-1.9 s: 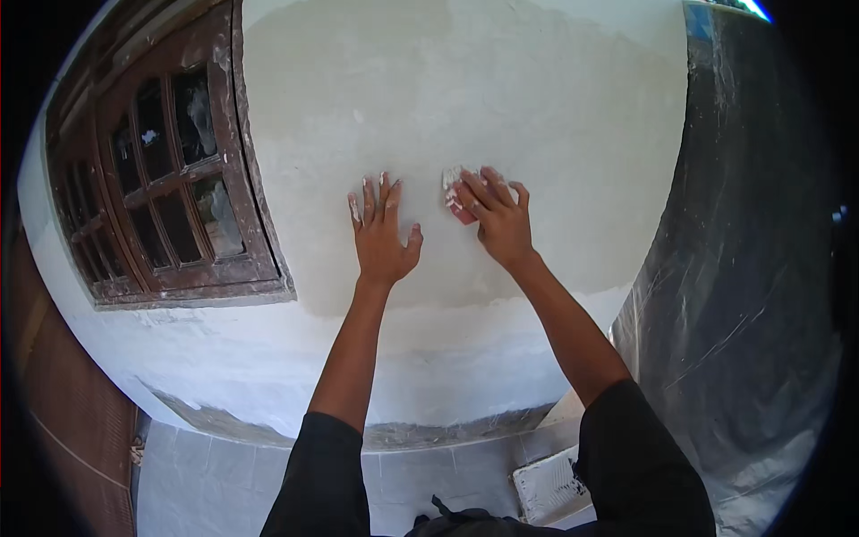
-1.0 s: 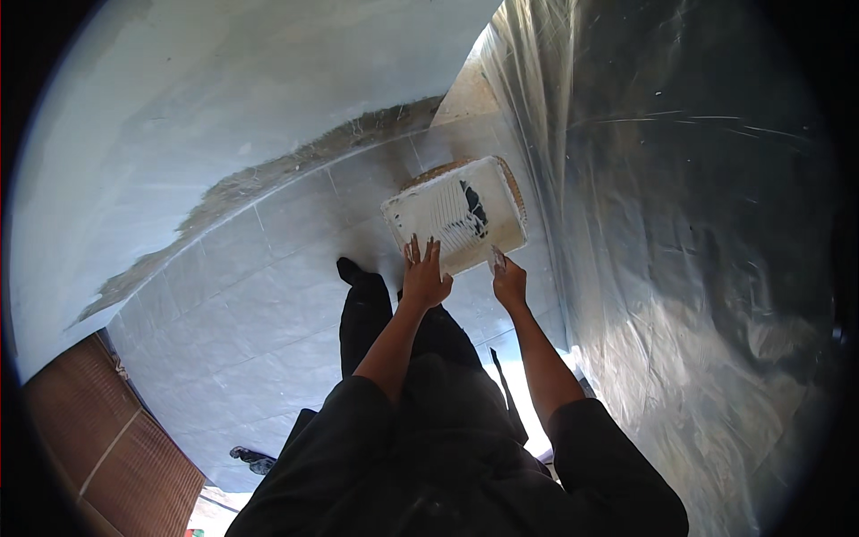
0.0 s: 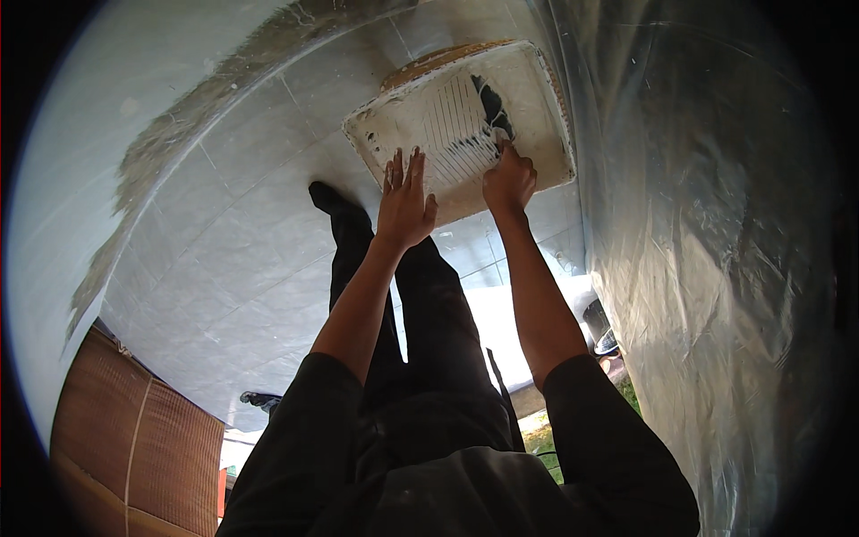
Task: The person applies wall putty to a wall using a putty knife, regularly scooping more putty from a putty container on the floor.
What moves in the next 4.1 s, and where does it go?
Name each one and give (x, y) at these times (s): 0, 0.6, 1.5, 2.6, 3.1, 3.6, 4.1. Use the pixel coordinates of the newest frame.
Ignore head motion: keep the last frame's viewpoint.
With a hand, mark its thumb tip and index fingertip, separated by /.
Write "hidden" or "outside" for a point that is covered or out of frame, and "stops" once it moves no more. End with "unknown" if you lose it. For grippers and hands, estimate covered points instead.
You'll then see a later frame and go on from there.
red putty scraper: (501, 141) (419, 202) (507, 134) (511, 131) (465, 170) (502, 119) (491, 109)
left hand: (428, 197)/(418, 152) (402, 192)/(404, 150) (391, 188)/(395, 147) (390, 188)/(394, 149) (394, 181)/(399, 142) (391, 180)/(395, 141) (386, 178)/(391, 140)
right hand: (496, 168)/(500, 148) (435, 213)/(434, 193) (506, 146)/(505, 129) (514, 141)/(510, 125) (465, 190)/(465, 170) (503, 140)/(499, 118) (492, 129)/(489, 105)

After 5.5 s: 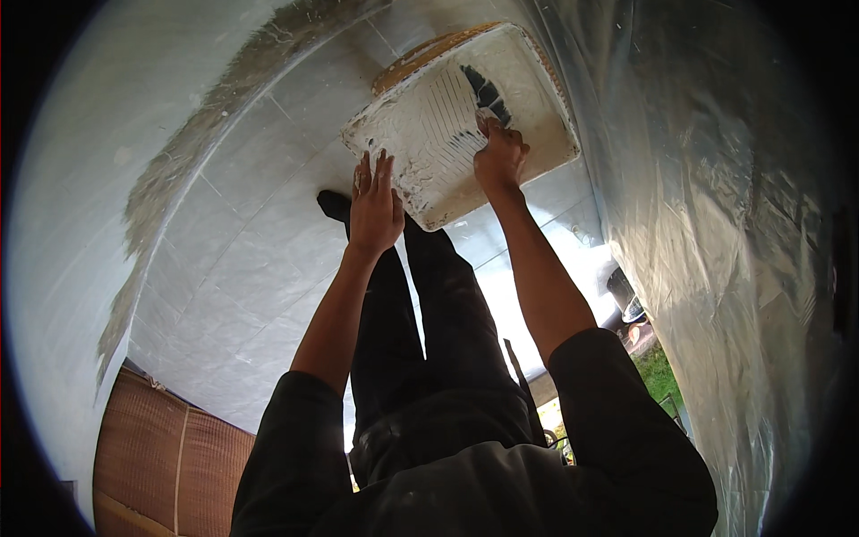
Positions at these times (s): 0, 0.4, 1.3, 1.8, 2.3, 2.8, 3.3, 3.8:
red putty scraper: (486, 125) (429, 172) (476, 41) hidden hidden hidden hidden hidden
left hand: (389, 192)/(389, 155) (382, 191)/(378, 154) (216, 134)/(150, 37) unknown
right hand: (486, 146)/(481, 127) (438, 193)/(433, 171) (494, 57)/outside unknown

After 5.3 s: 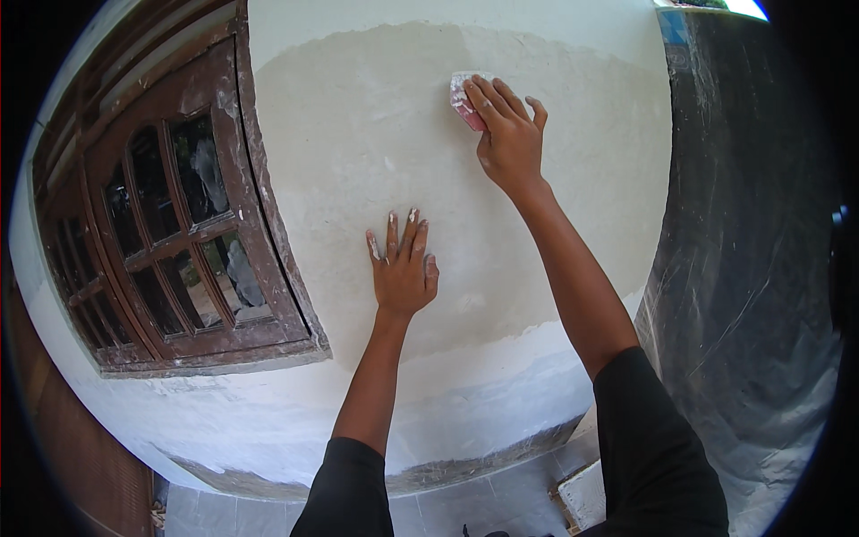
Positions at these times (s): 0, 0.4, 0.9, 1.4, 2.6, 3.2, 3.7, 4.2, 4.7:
red putty scraper: (470, 101) (472, 216) (456, 217) (469, 98) (453, 114) (471, 112) (481, 193) (420, 45) (479, 174)
right hand: (493, 133)/(469, 94) (491, 224)/(470, 194) (477, 228)/(451, 201) (492, 124)/(464, 90) (481, 142)/(453, 111) (497, 132)/(469, 104) (505, 204)/(480, 181) (456, 62)/(418, 34) (504, 184)/(475, 160)

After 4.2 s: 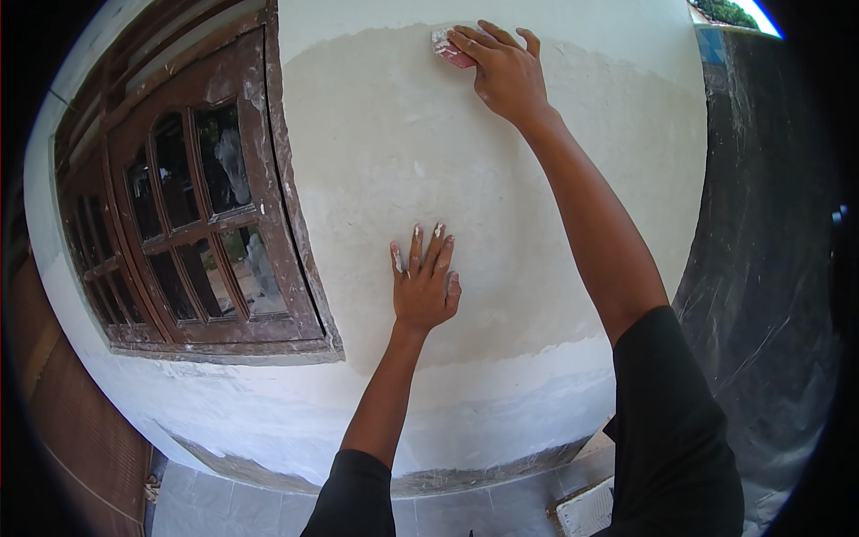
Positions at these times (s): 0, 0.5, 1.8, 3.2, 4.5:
red putty scraper: (454, 48) (508, 187) (639, 481) outside outside
left hand: (448, 275)/(446, 237) (445, 274)/(441, 235) (595, 508)/(597, 483) outside/(596, 526) outside/(596, 525)
right hand: (490, 68)/(452, 37) (533, 198)/(505, 172) (632, 487)/(631, 480) outside outside

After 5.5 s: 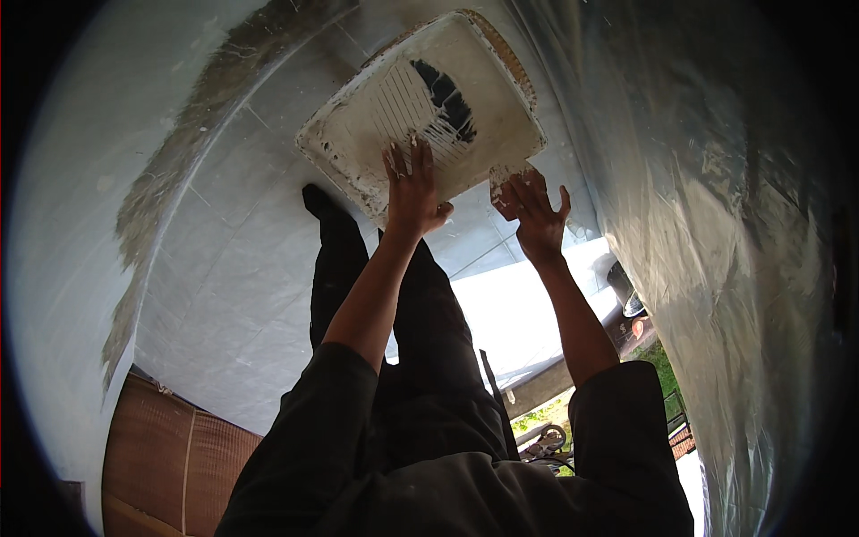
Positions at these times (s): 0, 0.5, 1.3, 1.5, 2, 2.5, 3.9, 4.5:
red putty scraper: (514, 189) (514, 180) (437, 82) (437, 80) (432, 71) (420, 68) (450, 114) (423, 79)
left hand: (446, 205)/(426, 142) (446, 205)/(426, 142) (448, 208)/(428, 144) (449, 209)/(428, 145) (450, 208)/(429, 145) (452, 206)/(432, 145) (419, 195)/(408, 138) (398, 194)/(391, 144)
right hand: (531, 211)/(510, 188) (526, 187)/(522, 169) (446, 107)/(434, 86) (446, 100)/(433, 77) (440, 89)/(429, 68) (439, 89)/(423, 65) (464, 132)/(446, 107) (446, 95)/(423, 77)

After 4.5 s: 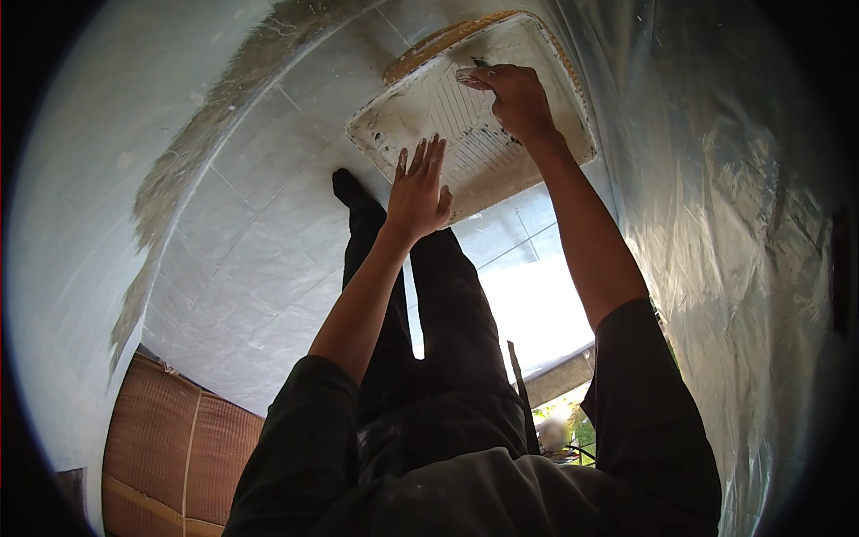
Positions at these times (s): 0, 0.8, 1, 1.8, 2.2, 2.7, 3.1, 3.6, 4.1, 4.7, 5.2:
red putty scraper: (475, 78) (509, 138) (521, 146) hidden hidden hidden hidden hidden hidden hidden hidden
left hand: (441, 190)/(439, 140) (430, 187)/(426, 134) (415, 176)/(409, 117) unknown
right hand: (497, 96)/(475, 76) (516, 146)/(506, 133) (523, 149)/(516, 128) unknown

